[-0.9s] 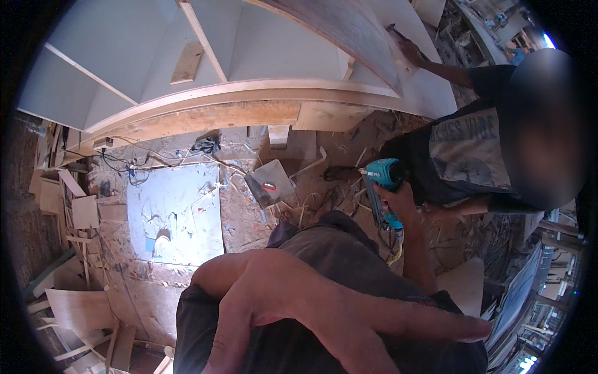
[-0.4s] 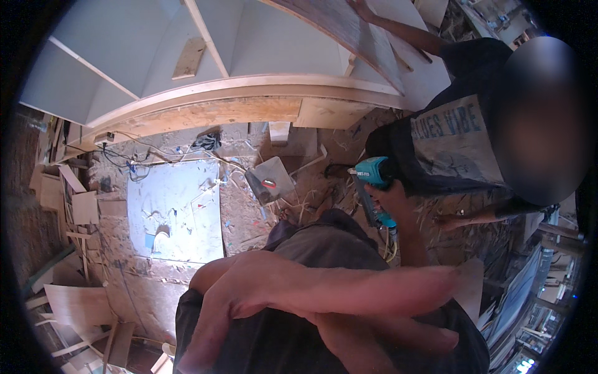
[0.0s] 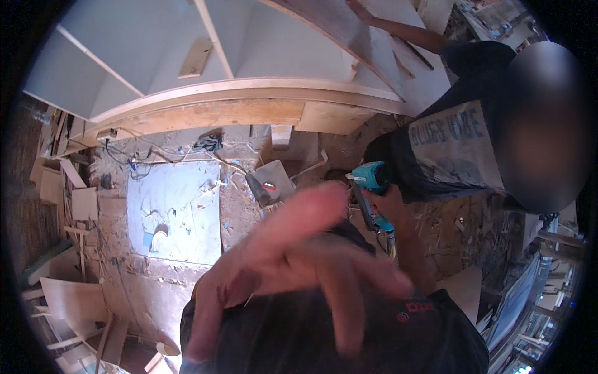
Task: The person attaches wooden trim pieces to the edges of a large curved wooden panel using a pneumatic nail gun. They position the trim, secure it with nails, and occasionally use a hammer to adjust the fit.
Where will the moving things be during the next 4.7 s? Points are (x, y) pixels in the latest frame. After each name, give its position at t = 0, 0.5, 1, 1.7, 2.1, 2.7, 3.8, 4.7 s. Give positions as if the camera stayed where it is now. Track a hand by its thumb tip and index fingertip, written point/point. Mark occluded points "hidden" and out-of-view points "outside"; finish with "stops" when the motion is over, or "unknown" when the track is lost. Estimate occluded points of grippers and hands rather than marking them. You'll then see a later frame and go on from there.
teal pneumatic nail gun: (371, 191) (379, 186) (396, 179) (393, 178) (400, 161) (370, 157) (311, 182) (231, 235)
left hand: (201, 347)/(319, 215) (324, 162)/(326, 151) (395, 96)/(396, 90) (388, 102)/(391, 96) (347, 89)/(347, 74) (245, 263)/(241, 265) (247, 208)/(244, 211) (223, 219)/(232, 224)
right hand: (364, 191)/(370, 197) (371, 190)/(377, 184) (391, 186)/(397, 181) (388, 184)/(393, 182) (394, 163)/(397, 168) (362, 159)/(366, 159) (317, 199)/(318, 187) (247, 259)/(261, 241)

